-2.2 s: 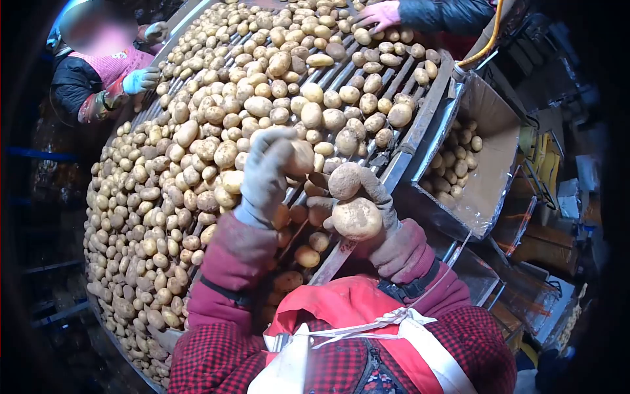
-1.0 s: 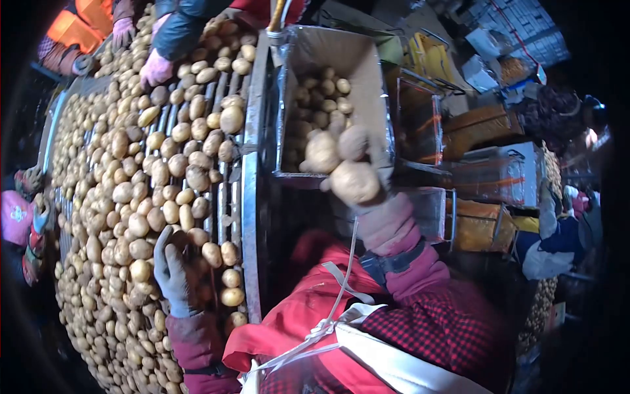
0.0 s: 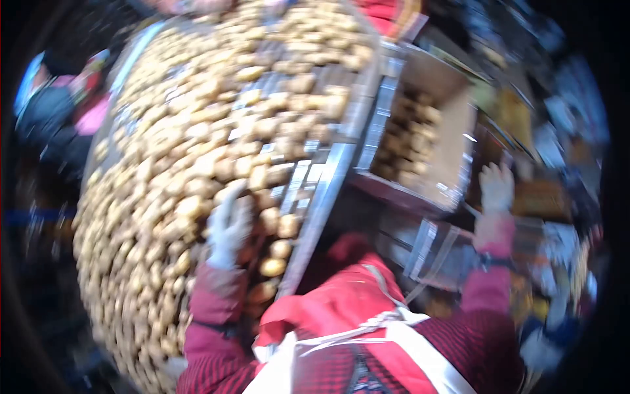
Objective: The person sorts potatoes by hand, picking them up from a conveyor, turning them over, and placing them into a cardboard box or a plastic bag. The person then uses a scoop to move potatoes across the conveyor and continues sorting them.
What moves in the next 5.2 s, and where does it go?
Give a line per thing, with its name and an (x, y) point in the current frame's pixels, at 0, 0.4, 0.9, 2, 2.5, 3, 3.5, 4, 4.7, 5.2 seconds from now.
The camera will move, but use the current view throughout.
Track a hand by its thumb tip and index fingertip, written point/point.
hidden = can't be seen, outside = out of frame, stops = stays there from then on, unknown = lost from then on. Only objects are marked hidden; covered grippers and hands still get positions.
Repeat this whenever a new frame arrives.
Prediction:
smooth oval potato: hidden hidden hidden (288, 176) (284, 176) (288, 182) (284, 189) (292, 175) stops
long speckled potato: hidden hidden hidden hidden hidden (167, 145) (261, 172) (268, 151) (278, 153) (276, 154)
left hand: (248, 202)/(249, 189) (199, 226)/(169, 206) (155, 166)/(137, 151) (185, 134)/(164, 115) (180, 148)/(174, 133) (172, 145)/(166, 135) (216, 148)/(214, 124) (204, 128)/(199, 119) (207, 140)/(201, 127) (206, 128)/(207, 116)
right hand: (505, 172)/(498, 163) (371, 138)/(357, 122) (313, 155)/(308, 135) (292, 144)/(268, 148) (295, 136)/(263, 151) (296, 138)/(265, 168) (272, 161)/(257, 148) (297, 132)/(270, 137) (297, 133)/(267, 139) (295, 133)/(266, 141)

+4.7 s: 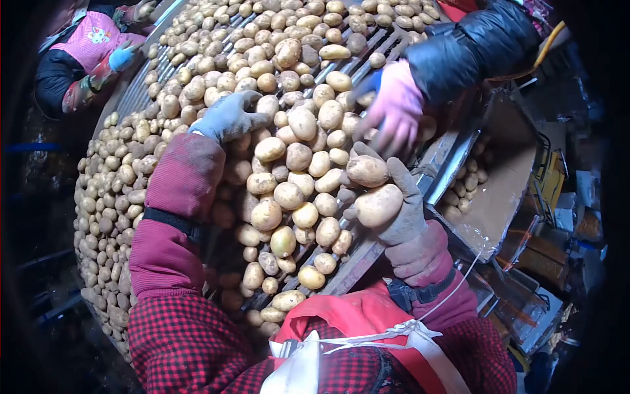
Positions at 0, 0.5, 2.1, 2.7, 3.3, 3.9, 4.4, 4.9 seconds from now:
pale oval potato: (267, 106) (275, 100) (338, 217) hidden hidden hidden hidden hidden
left hand: (267, 116)/(261, 97) (276, 105)/(277, 88) (330, 219)/(348, 200) (406, 267)/(431, 247) (401, 259)/(431, 239) (396, 220)/(399, 183) (405, 219)/(416, 188) (395, 216)/(397, 184)
right hand: (398, 157)/(356, 148) (397, 158)/(354, 149) (526, 275)/(524, 278) (483, 306)/(479, 292) (476, 307)/(470, 296) (473, 298)/(464, 287) (487, 297)/(471, 294) (505, 217)/(502, 213)

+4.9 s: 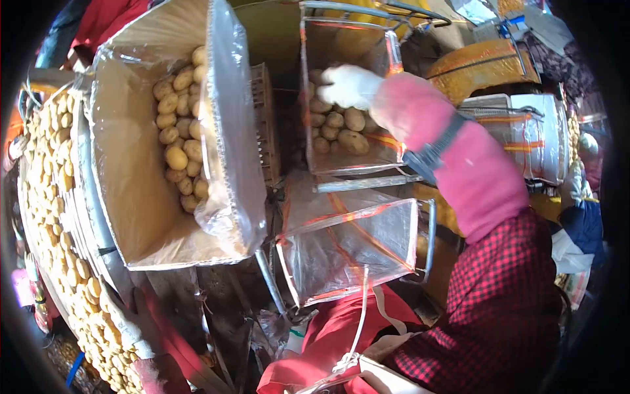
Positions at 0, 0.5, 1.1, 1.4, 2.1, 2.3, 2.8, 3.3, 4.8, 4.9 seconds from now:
round pale potato: hidden hidden (360, 50) (402, 71) (301, 93) (186, 119) hidden hidden hidden hidden
yellow oval potato: hidden hidden hidden hidden hidden hidden hidden hidden (133, 347) (188, 325)
left hand: (131, 292)/(100, 281) (131, 294)/(98, 282) (130, 292)/(102, 279) (131, 290)/(103, 277) (131, 291)/(102, 280) (133, 293)/(101, 281) (131, 291)/(102, 281) (140, 310)/(117, 294) (186, 361)/(164, 350) (181, 356)/(164, 345)
right hand: (322, 95)/(322, 91) (308, 118)/(318, 112) (364, 19)/(340, 45) (407, 41)/(377, 55) (306, 44)/(267, 75) (180, 78)/(171, 90) (216, 259)/(205, 217) (210, 379)/(194, 345) (133, 355)/(113, 326) (181, 329)/(168, 296)

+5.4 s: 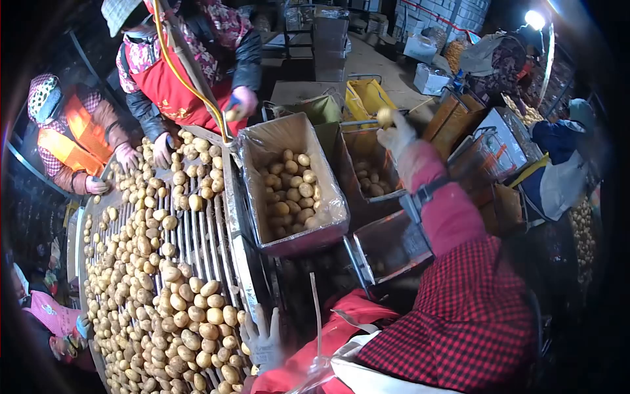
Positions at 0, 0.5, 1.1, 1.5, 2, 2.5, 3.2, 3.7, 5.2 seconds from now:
left hand: (281, 329)/(276, 309) (284, 342)/(262, 325) outside outside outside outside outside unknown
right hand: (393, 111)/(388, 121) (221, 281)/(213, 278) outside outside outside outside outside outside outside

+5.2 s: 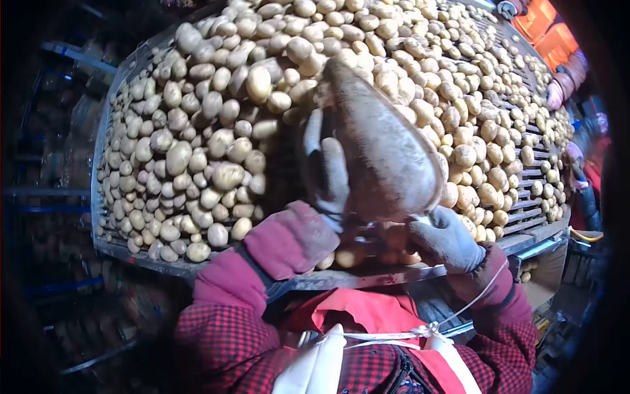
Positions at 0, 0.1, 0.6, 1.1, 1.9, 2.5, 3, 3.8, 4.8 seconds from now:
metal scoop: (379, 148) (428, 132) (546, 142) (351, 163) (125, 239) (87, 254) (99, 225) (125, 230) (254, 185)
left hand: (328, 140)/(320, 111) (388, 116)/(369, 87) (540, 117)/(534, 95) (325, 190)/(284, 121) (140, 282)/(122, 257) (78, 276)/(77, 257) (81, 227)/(88, 217) (109, 236)/(122, 216) (204, 183)/(251, 152)
right hand: (411, 221)/(405, 227) (445, 210)/(441, 216) (525, 203)/(522, 204) (385, 257)/(381, 269) (166, 274)/(167, 262) (119, 271)/(119, 260) (114, 240)/(117, 236) (148, 264)/(154, 255) (298, 239)/(304, 233)

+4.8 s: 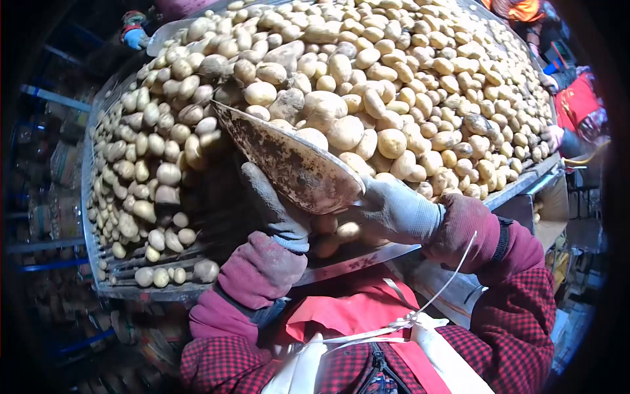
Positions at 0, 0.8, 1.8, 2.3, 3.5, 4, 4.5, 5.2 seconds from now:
metal scoop: (293, 163) (420, 75) (501, 54) (503, 58) (162, 138) (95, 231) (124, 262) (152, 235)
left hand: (237, 170)/(277, 135) (384, 58)/(402, 55) (492, 34)/(473, 19) (443, 74)/(434, 52) (128, 206)/(127, 212) (158, 282)/(141, 267) (115, 309)/(108, 304) (135, 247)/(153, 228)
right hand: (352, 208)/(352, 203) (453, 146)/(444, 130) (501, 94)/(496, 88) (499, 89)/(499, 91) (210, 199)/(232, 216) (130, 254)/(137, 253) (157, 280)/(166, 275) (179, 276)/(180, 271)

